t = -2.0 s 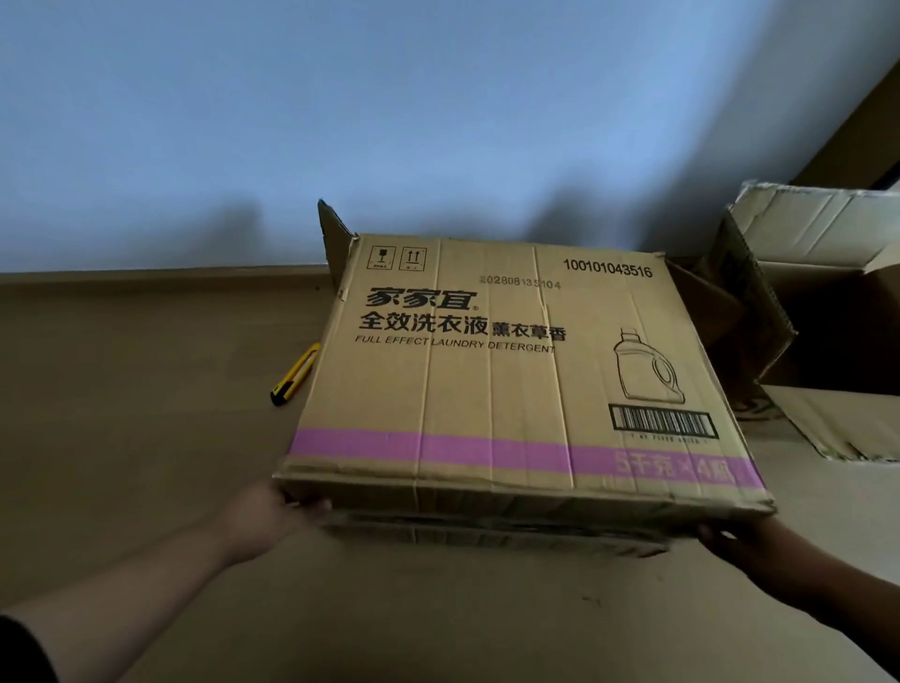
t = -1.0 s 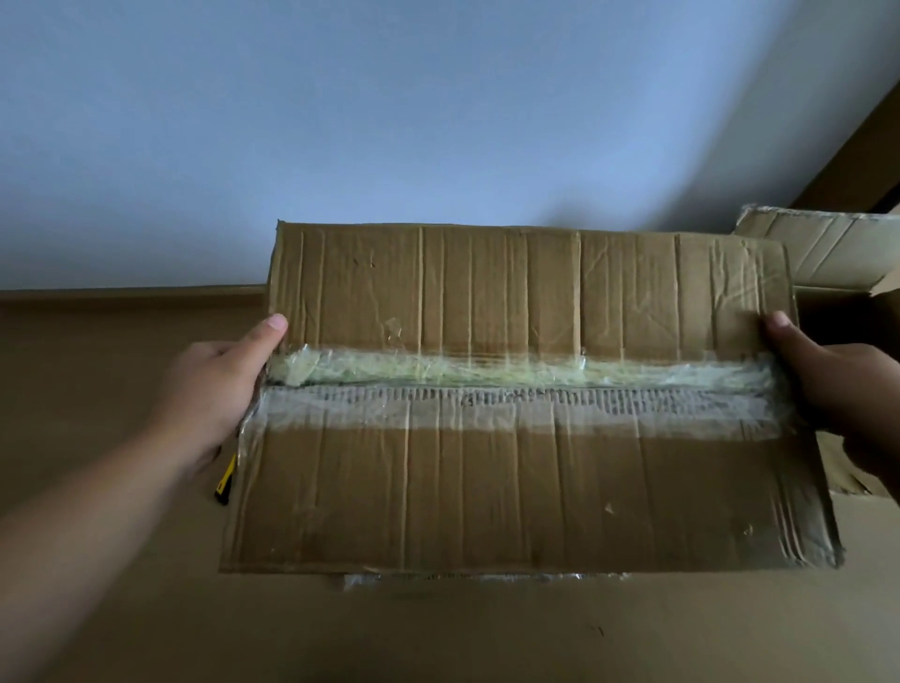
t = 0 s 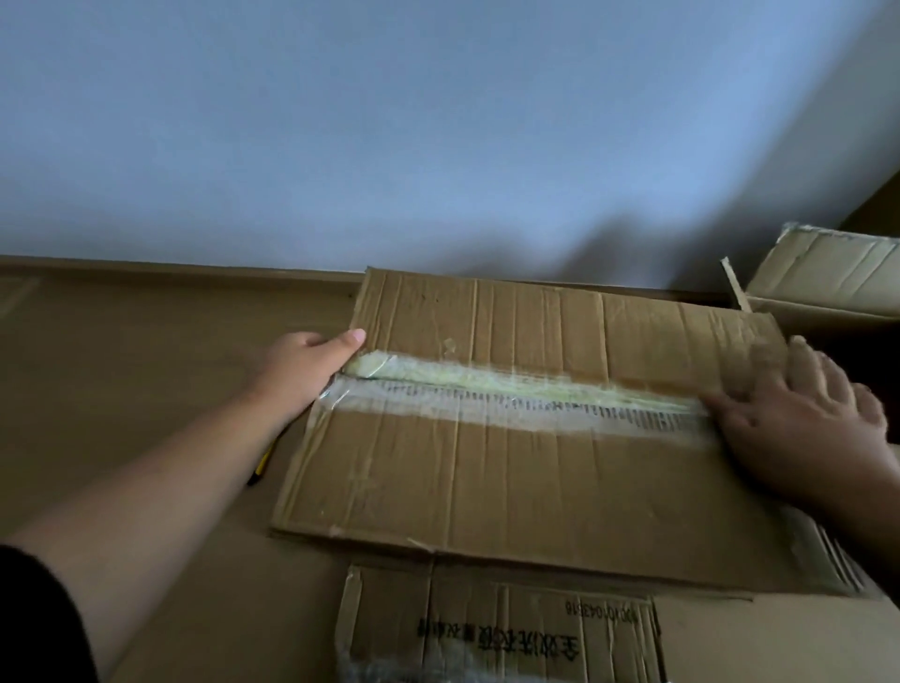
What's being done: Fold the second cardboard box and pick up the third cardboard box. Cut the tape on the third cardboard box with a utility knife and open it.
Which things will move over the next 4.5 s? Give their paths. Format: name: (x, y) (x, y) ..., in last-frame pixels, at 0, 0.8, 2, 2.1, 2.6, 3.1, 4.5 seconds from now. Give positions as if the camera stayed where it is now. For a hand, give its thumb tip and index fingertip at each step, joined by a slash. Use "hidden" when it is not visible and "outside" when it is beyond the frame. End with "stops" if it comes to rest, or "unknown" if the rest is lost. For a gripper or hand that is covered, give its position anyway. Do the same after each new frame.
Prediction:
yellow utility knife: (263, 462) (260, 431) (324, 250) (424, 272) (797, 444) outside (706, 457)
left hand: (361, 327)/(344, 366) (262, 454)/(248, 460) (341, 270)/(346, 295) (425, 303)/(426, 322) (730, 480)/(739, 487) (886, 503)/outside (392, 328)/(387, 334)
right hand: (707, 384)/(759, 338) (396, 406)/(433, 338) (464, 400)/(468, 347) (500, 393)/(499, 349) (778, 456)/(738, 459) outside/(857, 534) (665, 475)/(651, 392)

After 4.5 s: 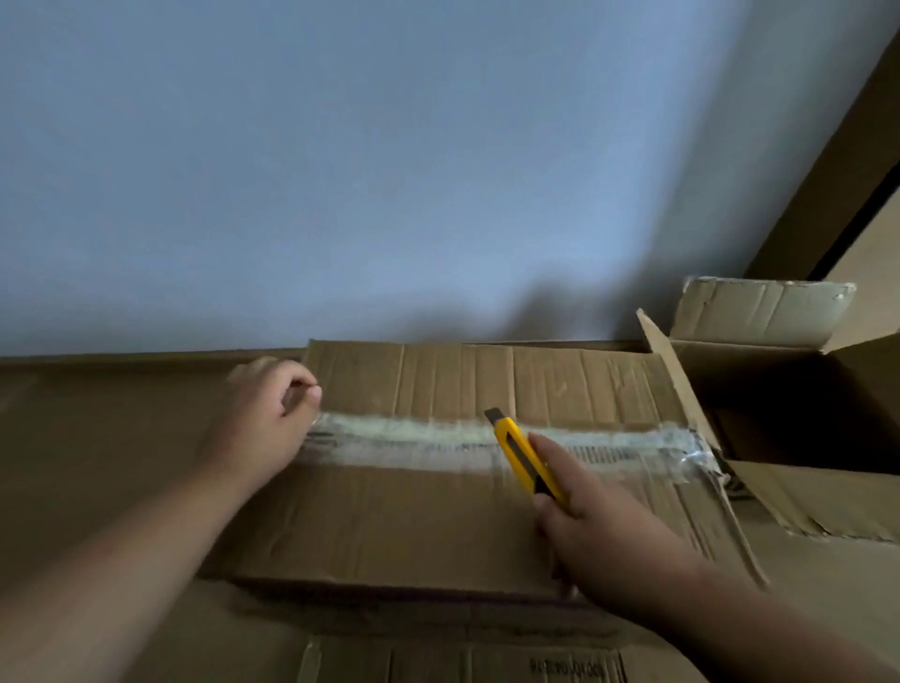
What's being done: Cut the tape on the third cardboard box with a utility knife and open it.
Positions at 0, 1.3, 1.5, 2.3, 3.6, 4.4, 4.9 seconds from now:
yellow utility knife: (529, 462) (268, 462) (241, 465) (134, 674) (239, 469) (221, 485) (175, 622)
left hand: (318, 386)/(314, 392) (270, 408)/(298, 414) (275, 413)/(299, 413) (273, 411)/(292, 405) (272, 414)/(288, 412) (273, 423)/(284, 420) (273, 413)/(282, 419)
right hand: (530, 489)/(519, 420) (262, 463)/(257, 408) (258, 466)/(192, 456) (154, 654)/(160, 628) (259, 473)/(217, 487) (228, 495)/(214, 506) (159, 648)/(170, 589)

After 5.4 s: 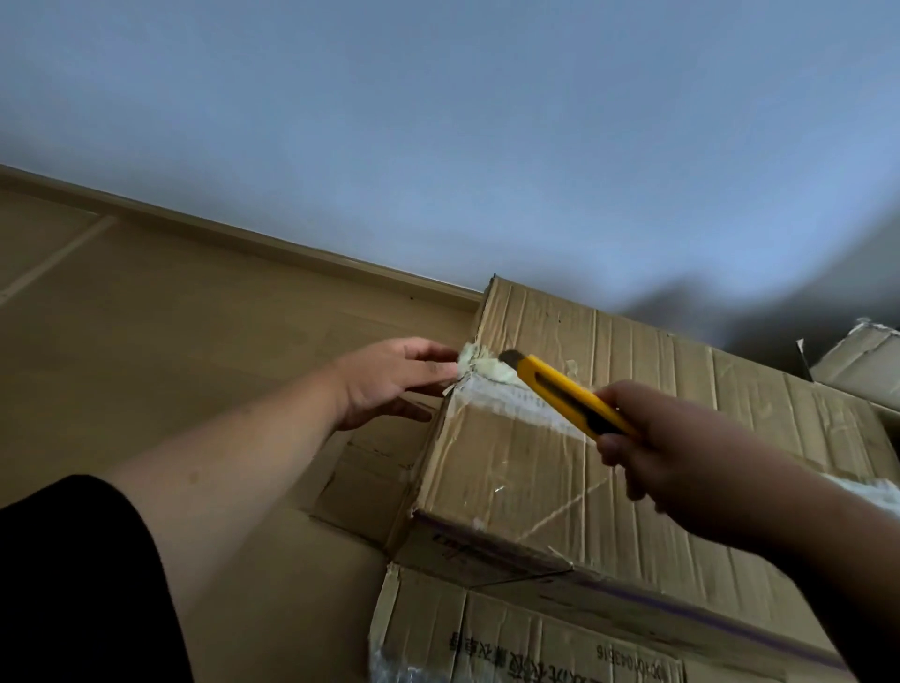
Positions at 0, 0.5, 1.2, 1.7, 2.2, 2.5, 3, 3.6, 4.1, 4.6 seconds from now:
yellow utility knife: (574, 400) (565, 380) (562, 391) (593, 395) (545, 390) (542, 390) (533, 391) (558, 398) stops
left hand: (459, 373)/(465, 363) (466, 386)/(474, 360) (467, 400)/(468, 365) (455, 389)/(465, 367) (456, 395)/(459, 368) (465, 397)/(472, 371) (449, 394)/(451, 388) (457, 393)/(453, 396) (504, 339)/(491, 347) (511, 367)/(492, 381)
right hand: (593, 441)/(583, 420) (593, 396)/(575, 377) (589, 393)/(573, 379) (625, 401)/(604, 383) (566, 395)/(555, 382) (565, 393)/(562, 384) (559, 387)/(557, 390) (587, 390)/(579, 391) (587, 397)/(575, 382) (591, 395)/(581, 393)

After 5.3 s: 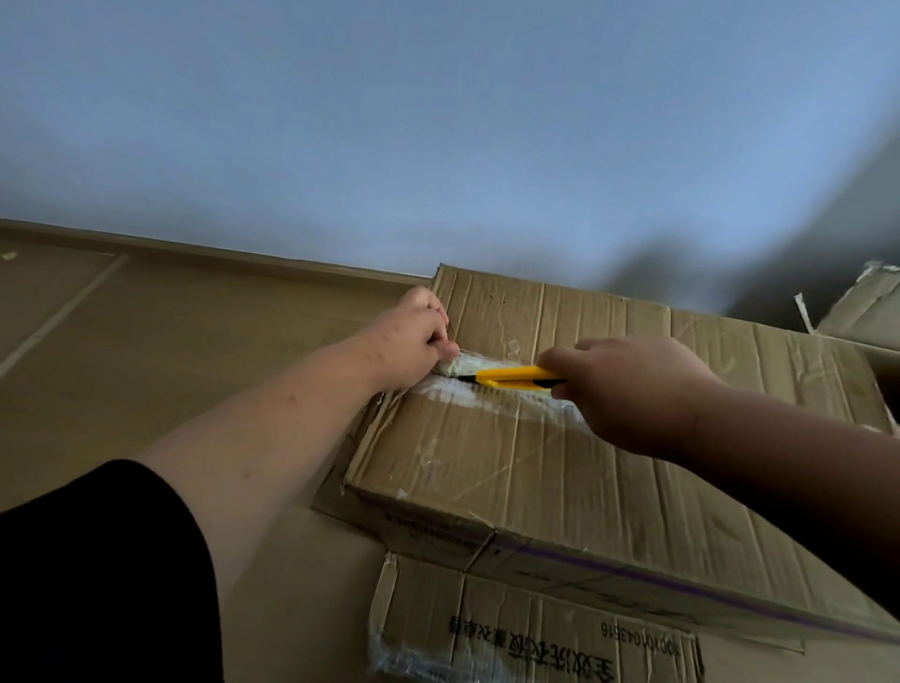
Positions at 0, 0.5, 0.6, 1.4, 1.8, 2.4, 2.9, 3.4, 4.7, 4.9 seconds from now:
yellow utility knife: (526, 377) (599, 389) (619, 393) (652, 398) (619, 395) (645, 403) (646, 403) (676, 398) (736, 406) (740, 404)
left hand: (455, 343)/(435, 354) (467, 349)/(454, 320) (468, 350)/(466, 310) (457, 348)/(463, 303) (455, 347)/(460, 303) (456, 350)/(460, 305) (455, 351)/(459, 307) (455, 350)/(456, 306) (570, 380)/(547, 386) (601, 407)/(577, 411)
right hand: (546, 378)/(541, 367) (626, 378)/(622, 377) (646, 383)/(641, 381) (681, 392)/(679, 390) (645, 376)/(642, 378) (657, 390)/(673, 384) (656, 389)/(675, 379) (692, 380)/(705, 371) (761, 396)/(766, 385) (761, 396)/(770, 384)

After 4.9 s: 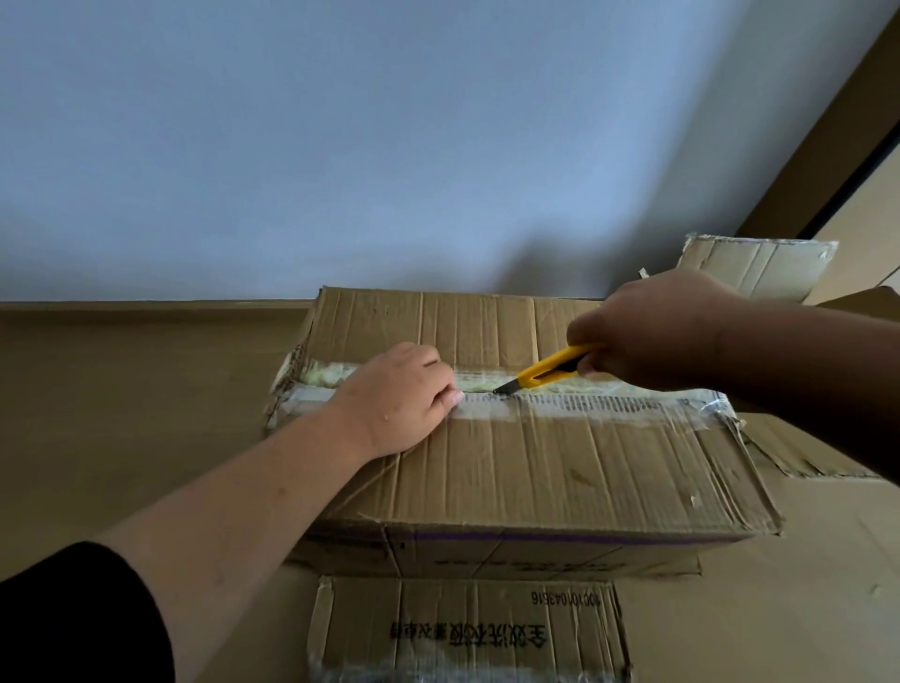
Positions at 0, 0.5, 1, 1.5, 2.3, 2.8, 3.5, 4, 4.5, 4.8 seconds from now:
yellow utility knife: (555, 366) (541, 378) (567, 370) (575, 372) (674, 383) (736, 380) (772, 384) (882, 386) (827, 440) (834, 444)
left hand: (455, 390)/(443, 398) (463, 388)/(436, 409) (465, 383)/(441, 404) (465, 388)/(439, 408) (462, 392)/(431, 414) (473, 399)/(437, 418) (469, 395)/(440, 421) (463, 391)/(436, 419) (517, 394)/(485, 412) (614, 383)/(574, 390)
right hand: (565, 357)/(577, 346) (550, 364)/(561, 356) (582, 358)/(587, 349) (592, 367)/(598, 358) (695, 378)/(695, 367) (771, 376)/(762, 365) (816, 382)/(816, 372) outside (833, 455)/(852, 491) (842, 463)/(852, 488)

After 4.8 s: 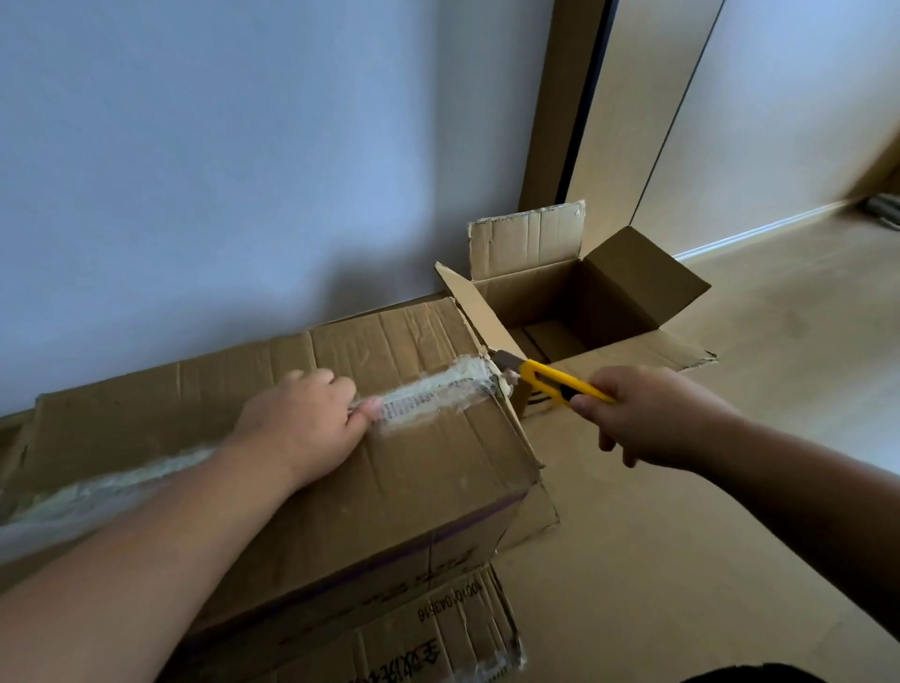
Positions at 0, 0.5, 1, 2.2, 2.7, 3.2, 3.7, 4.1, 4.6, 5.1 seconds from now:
yellow utility knife: (560, 384) (547, 411) (568, 407) (499, 369) (513, 395) (535, 385) (513, 402) (521, 413) (559, 419) (606, 529)
left hand: (379, 392)/(346, 411) (487, 373)/(462, 385) (472, 370)/(461, 360) (464, 386)/(466, 354) (467, 392)/(468, 360) (456, 387)/(448, 356) (435, 395)/(429, 375) stops
right hand: (567, 399)/(581, 417) (546, 430)/(557, 447) (562, 421)/(568, 431) (517, 391)/(510, 348) (536, 430)/(528, 385) (529, 396)/(574, 429) (512, 403)/(532, 434) (528, 425)/(514, 408) (566, 455)/(533, 391) (610, 535)/(620, 543)

